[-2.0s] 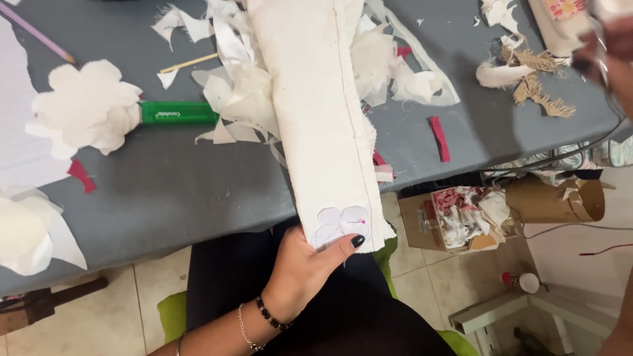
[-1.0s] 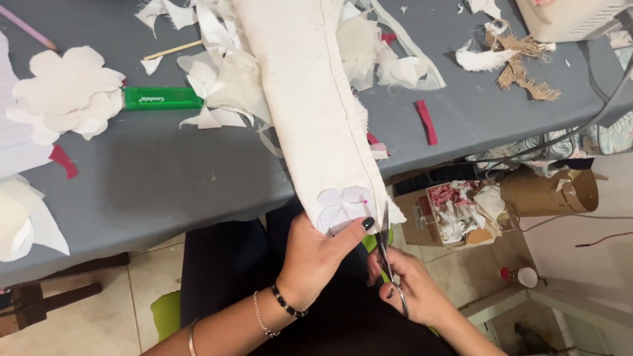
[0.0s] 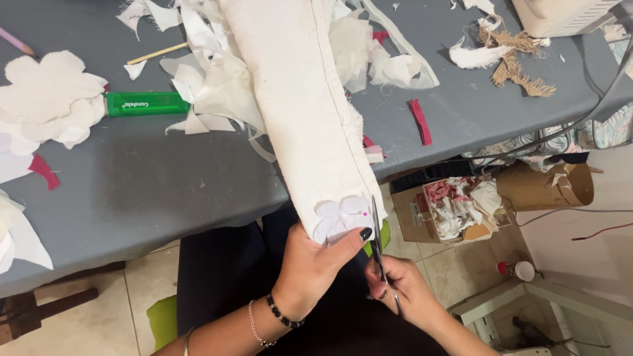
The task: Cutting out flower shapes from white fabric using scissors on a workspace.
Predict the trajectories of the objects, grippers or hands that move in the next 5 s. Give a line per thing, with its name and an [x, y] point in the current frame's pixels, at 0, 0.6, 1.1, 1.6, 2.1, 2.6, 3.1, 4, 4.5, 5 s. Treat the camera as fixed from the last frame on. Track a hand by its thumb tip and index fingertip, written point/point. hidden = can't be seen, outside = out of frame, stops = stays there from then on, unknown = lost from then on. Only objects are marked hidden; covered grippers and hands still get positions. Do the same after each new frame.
metal scissors: [378, 251] [375, 250] [369, 247] [367, 249] [362, 243] [354, 240] [344, 235] [297, 242] [302, 239] [290, 242]
long white fabric strip: [299, 99] [297, 95] [301, 93] [293, 93] [278, 105] [275, 94] [258, 91] [231, 92] [215, 96] [217, 92]
paper flower template with white fabric piece: [340, 218] [335, 225] [333, 233] [324, 236] [302, 262] [287, 264] [269, 261] [244, 272] [223, 272] [224, 275]
pink-headed pin: [364, 214] [357, 220] [346, 232] [333, 245] [319, 259] [304, 263] [283, 261] hidden hidden hidden
left hand: [362, 232]/[363, 217] [358, 243]/[359, 229] [350, 232]/[354, 226] [343, 236]/[345, 232] [309, 248]/[319, 260] [292, 252]/[299, 245] [264, 249]/[265, 262] [242, 256]/[238, 282] [210, 254]/[208, 287] [211, 256]/[207, 288]
right hand: [375, 288]/[379, 288] [367, 284]/[375, 291] [368, 283]/[371, 282] [362, 284]/[376, 289] [380, 284]/[400, 274] [372, 275]/[392, 264] [363, 267]/[378, 265] [305, 276]/[334, 266] [314, 272]/[336, 275] [300, 280]/[325, 274]

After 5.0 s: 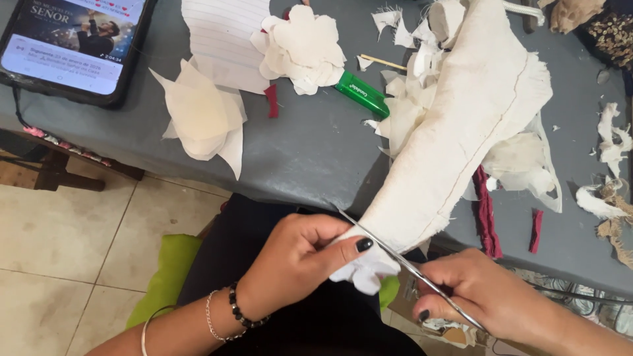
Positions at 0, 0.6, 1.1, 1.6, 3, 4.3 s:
metal scissors: [408, 266] [409, 265] [418, 221] outside outside [502, 100]
long white fabric strip: [460, 127] [473, 126] [518, 133] [574, 108] outside outside
paper flower template with white fabric piece: [364, 264] [368, 277] [335, 278] [432, 262] [539, 63] [569, 11]
pink-headed pin: hidden hidden hidden hidden [572, 48] outside
left hand: [363, 242]/[337, 265] [370, 258]/[343, 272] [328, 256]/[325, 271] [428, 226]/[425, 244] [569, 68]/[549, 34] [585, 9]/[567, 7]
right hand: [414, 305]/[420, 310] [427, 313]/[424, 310] [433, 239]/[431, 226] outside [541, 68]/[550, 61] [494, 125]/[510, 95]

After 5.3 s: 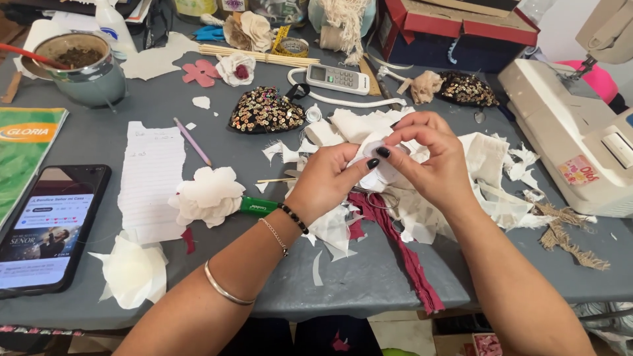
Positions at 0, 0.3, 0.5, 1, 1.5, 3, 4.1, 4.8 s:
paper flower template with white fabric piece: [381, 160] [380, 164] [373, 157] [363, 142] [365, 143] [359, 144] [360, 149] [370, 151]
pink-headed pin: [389, 144] [403, 124] [415, 113] [391, 145] [385, 151] [373, 143] [370, 147] [383, 146]
left hand: [366, 160]/[371, 164] [366, 165]/[372, 162] [363, 154]/[370, 150] [351, 138]/[361, 130] [348, 138]/[358, 134] [352, 142]/[352, 132] [355, 147]/[358, 136] [369, 155]/[372, 136]
right hand: [383, 151]/[389, 140] [406, 127]/[409, 126] [424, 115]/[433, 109] [396, 146]/[386, 144] [391, 149]/[386, 148] [383, 147]/[378, 143] [379, 151]/[375, 149] [385, 149]/[388, 140]

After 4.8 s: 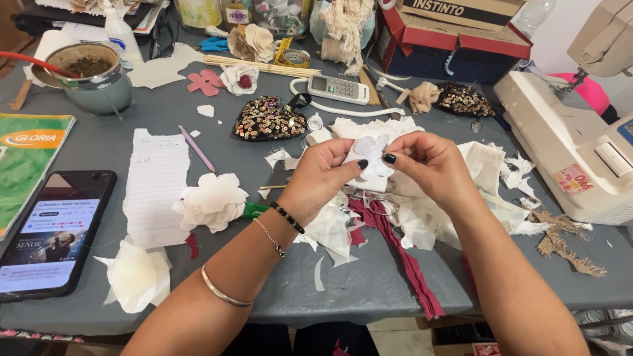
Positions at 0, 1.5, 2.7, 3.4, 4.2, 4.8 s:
paper flower template with white fabric piece: [370, 160] [373, 164] [367, 167] [363, 168] [367, 178] [345, 145]
pink-headed pin: [382, 155] [389, 160] [374, 154] [367, 159] [358, 177] hidden
left hand: [368, 164]/[372, 145] [367, 165]/[372, 147] [358, 157]/[355, 158] [358, 146]/[359, 143] [376, 182]/[367, 152] [352, 140]/[341, 123]
right hand: [384, 158]/[387, 149] [391, 163]/[403, 138] [388, 148]/[382, 157] [367, 183]/[368, 156] [384, 168]/[385, 135] [384, 203]/[367, 186]

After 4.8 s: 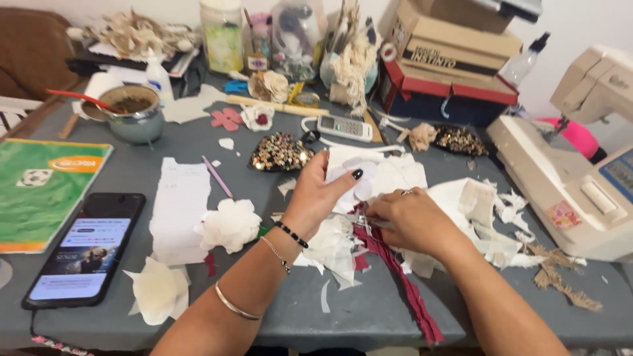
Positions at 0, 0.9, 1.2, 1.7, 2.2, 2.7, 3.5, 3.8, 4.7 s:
metal scissors: [361, 220] [491, 198] [467, 291] [466, 318] outside outside stops
paper flower template with white fabric piece: [351, 178] [387, 199] [376, 288] [360, 306] [353, 306] [357, 316] [364, 313] [362, 313] [370, 317]
left hand: [357, 174]/[347, 159] [389, 196]/[377, 185] [388, 297]/[367, 279] [381, 325]/[378, 297] [365, 325]/[362, 286] [353, 339]/[367, 297] [351, 334]/[361, 292] [351, 340]/[358, 290] [352, 337]/[345, 290]
right hand: [386, 232]/[371, 216] [514, 235]/[446, 215] [406, 303]/[406, 294] [407, 331]/[406, 328] outside outside outside outside outside

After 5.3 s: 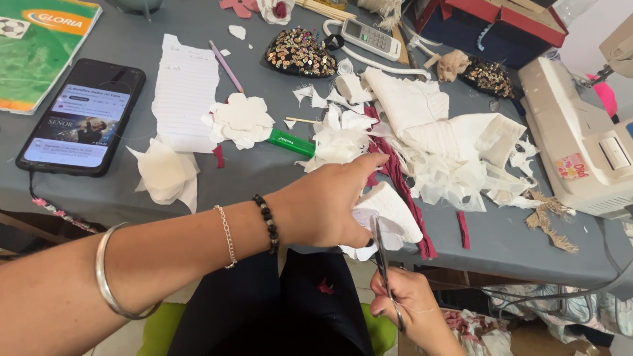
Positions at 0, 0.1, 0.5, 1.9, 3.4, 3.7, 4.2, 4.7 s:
metal scissors: [383, 265] [380, 265] [392, 265] [398, 247] [468, 209] [465, 225] [434, 252] [389, 256]
paper flower template with white fabric piece: [384, 222] [381, 224] [376, 234] [384, 254] [373, 223] [370, 215] [362, 193] [375, 204]
pink-headed pin: hidden hidden hidden hidden hidden [354, 214] [348, 193] [362, 208]
left hand: [365, 240]/[385, 157] [363, 241]/[384, 160] [380, 257]/[383, 205] [391, 245]/[388, 241] [378, 231]/[378, 199] [396, 243]/[384, 200] [376, 215]/[363, 181] [389, 228]/[364, 191]
right hand: [371, 298]/[386, 301] [368, 299]/[385, 301] [388, 306]/[383, 304] [399, 312]/[372, 312] [405, 223]/[406, 216] [405, 220]/[406, 220] [441, 292]/[400, 295] [385, 291]/[363, 283]

